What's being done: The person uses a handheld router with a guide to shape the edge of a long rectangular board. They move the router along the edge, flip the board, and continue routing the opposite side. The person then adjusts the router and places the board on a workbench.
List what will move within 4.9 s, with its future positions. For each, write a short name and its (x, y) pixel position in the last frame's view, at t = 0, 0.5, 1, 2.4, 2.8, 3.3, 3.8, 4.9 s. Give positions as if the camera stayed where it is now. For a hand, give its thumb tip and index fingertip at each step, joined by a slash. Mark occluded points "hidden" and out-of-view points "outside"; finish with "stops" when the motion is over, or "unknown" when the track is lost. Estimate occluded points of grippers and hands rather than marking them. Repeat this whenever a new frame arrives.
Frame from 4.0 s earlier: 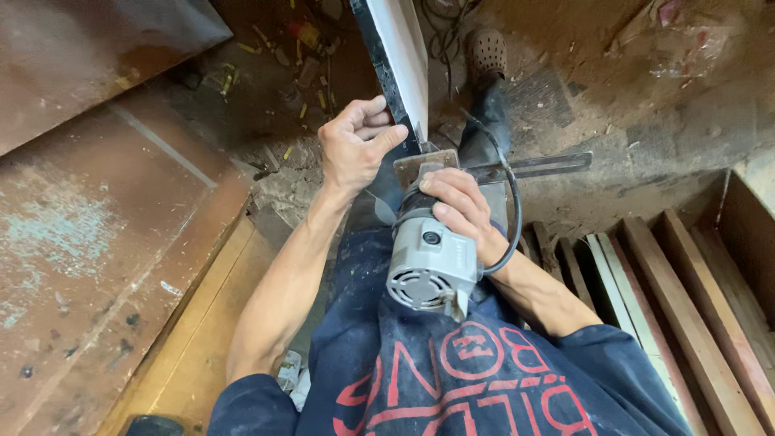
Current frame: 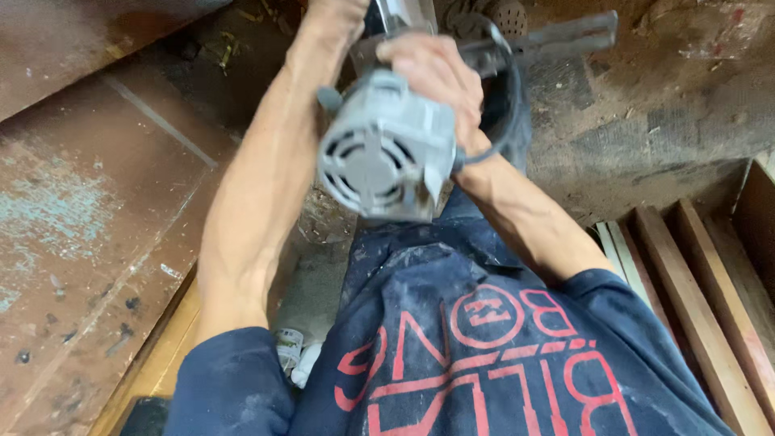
gray handheld router with guide: (394, 127) (444, 223) (443, 225) (403, 116) (406, 11) outside (438, 76) (412, 106)
long board with dark edge and hinges: hidden hidden (409, 63) (386, 28) (421, 119) (363, 59) (381, 127) (388, 158)
right hand: (378, 110)/(391, 69) (422, 206)/(436, 181) (417, 209)/(434, 188) (369, 109)/(388, 63) (335, 42)/outside (442, 43)/outside (447, 122)/(471, 49) (444, 146)/(446, 83)

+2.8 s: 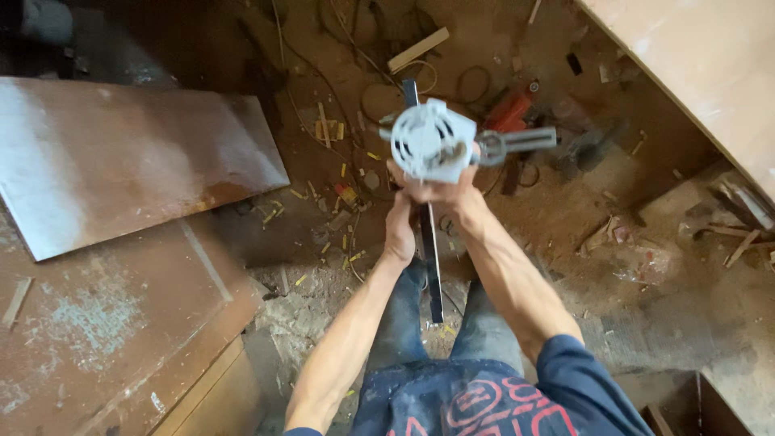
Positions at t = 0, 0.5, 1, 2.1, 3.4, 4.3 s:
gray handheld router with guide: (434, 145) (487, 132) (443, 192) (422, 209) outside (708, 23)
long board with dark edge and hinges: (427, 218) (393, 173) (400, 218) (402, 242) (404, 132) (403, 150)
left hand: (401, 191)/(418, 188) (405, 217)/(387, 195) (402, 202)/(378, 180) (403, 198)/(393, 191) (404, 210)/(396, 198) (406, 208)/(393, 201)
right hand: (391, 155)/(404, 126) (451, 166)/(476, 126) (446, 223)/(464, 176) (442, 241)/(446, 197) outside outside/(703, 2)

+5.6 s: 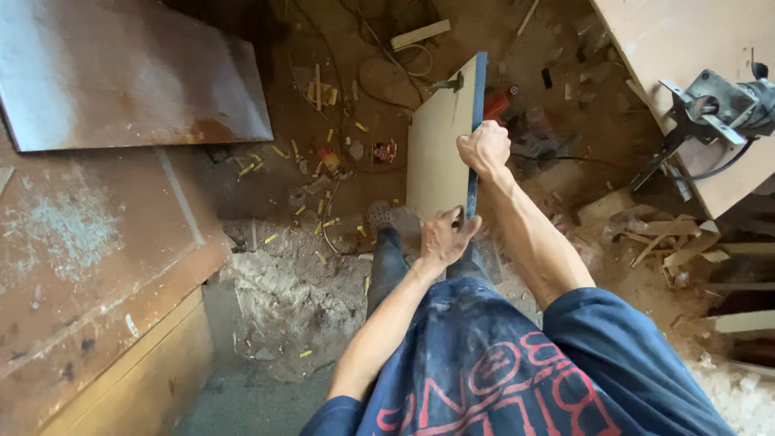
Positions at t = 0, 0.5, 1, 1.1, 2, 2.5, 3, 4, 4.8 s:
gray handheld router with guide: (730, 107) (730, 107) (730, 107) (730, 107) (730, 107) (730, 107) (730, 107) (768, 55) (699, 72)
long board with dark edge and hinges: (448, 151) (445, 135) (415, 143) (415, 139) outside outside outside outside outside
left hand: (477, 219)/(462, 213) (373, 106)/(384, 125) (370, 95)/(367, 99) (367, 94)/(362, 98) outside unknown
right hand: (468, 139)/(478, 141) (454, 142)/(467, 143) (455, 176)/(457, 159) (458, 176)/(458, 160) (693, 46)/(759, 16) outside outside outside (717, 35)/(701, 46)

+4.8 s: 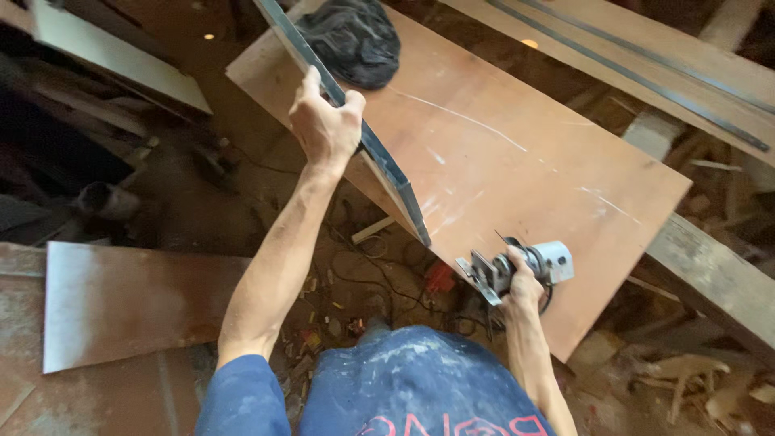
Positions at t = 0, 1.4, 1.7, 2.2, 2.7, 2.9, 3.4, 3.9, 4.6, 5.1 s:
gray handheld router with guide: (527, 266) (447, 108) (419, 118) (449, 126) (497, 90) (428, 80) (409, 68) (421, 77) (401, 68) (361, 31)
long board with dark edge and hinges: (357, 133) (299, 79) (299, 79) (299, 79) (341, 124) (354, 132) (346, 121) (343, 124) (338, 123) (334, 112)
left hand: (349, 93)/(326, 82) (385, 101)/(402, 76) (411, 114)/(414, 88) (409, 94)/(402, 81) (370, 70)/(330, 42) (363, 63)/(329, 56) (370, 75)/(342, 65) (369, 72)/(339, 65) (362, 75)/(353, 61) (330, 83)/(350, 63)
right hand: (512, 247)/(514, 252) (438, 150)/(469, 104) (440, 155)/(454, 109) (439, 161)/(467, 122) (478, 133)/(504, 81) (405, 148)/(428, 90) (384, 146)/(406, 87) (387, 151)/(402, 105) (377, 135)/(397, 81) (350, 98)/(374, 34)

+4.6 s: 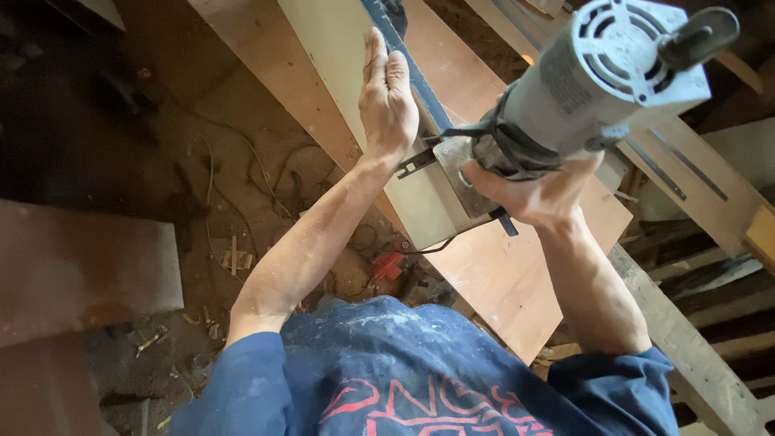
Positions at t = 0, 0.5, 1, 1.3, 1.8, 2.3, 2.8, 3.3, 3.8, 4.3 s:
gray handheld router with guide: (559, 111) (509, 47) (469, 10) (472, 15) outside outside outside (633, 58) (655, 285) (440, 301)
long board with dark edge and hinges: (381, 121) (374, 105) (359, 87) (361, 97) (359, 95) (357, 84) (360, 80) (337, 69) (371, 44) (386, 47)
left hand: (395, 55)/(375, 28) (352, 56)/(366, 28) (351, 60)/(366, 36) (347, 54)/(363, 32) (352, 74)/(370, 44) (387, 88)/(361, 49) (402, 87)/(338, 30) (377, 38)/outside outside outside
right hand: (469, 162)/(509, 106) (435, 110)/(488, 37) (405, 73)/outside (411, 88)/(453, 10) (393, 50)/outside outside outside (570, 78)/(627, 41) (601, 283)/(618, 247) (380, 346)/(433, 285)

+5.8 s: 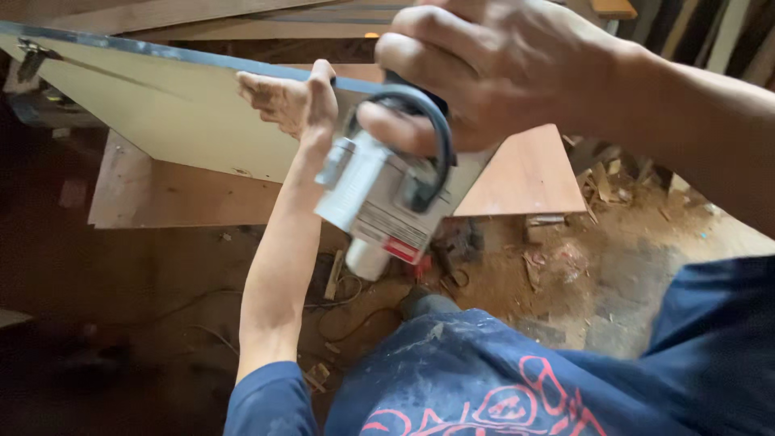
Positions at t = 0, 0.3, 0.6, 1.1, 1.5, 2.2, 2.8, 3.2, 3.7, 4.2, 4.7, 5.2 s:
gray handheld router with guide: (394, 163) (398, 21) outside outside outside outside outside outside outside outside outside outside
long board with dark edge and hinges: (260, 121) (328, 144) (351, 147) (366, 134) (380, 136) (391, 143) (395, 134) (388, 126) (367, 128) (368, 124) (383, 116) (374, 95)
left hand: (326, 71)/(244, 76) (312, 74)/(238, 82) (306, 74)/(234, 85) (286, 61)/(245, 75) (284, 79)/(251, 72) (277, 81)/(244, 70) (256, 73)/(218, 64) (250, 76)/(210, 66) (205, 68)/(161, 59) (226, 59)/(183, 49) (226, 58)/(184, 48) (233, 59)/(218, 46)
right hand: (407, 97)/(368, 115) (433, 81)/(401, 1) (447, 64)/outside (454, 66)/outside (439, 70)/(417, 13) (377, 59)/outside (349, 51)/outside (330, 52)/outside (327, 54)/outside (297, 35)/outside (324, 39)/outside (273, 13)/outside

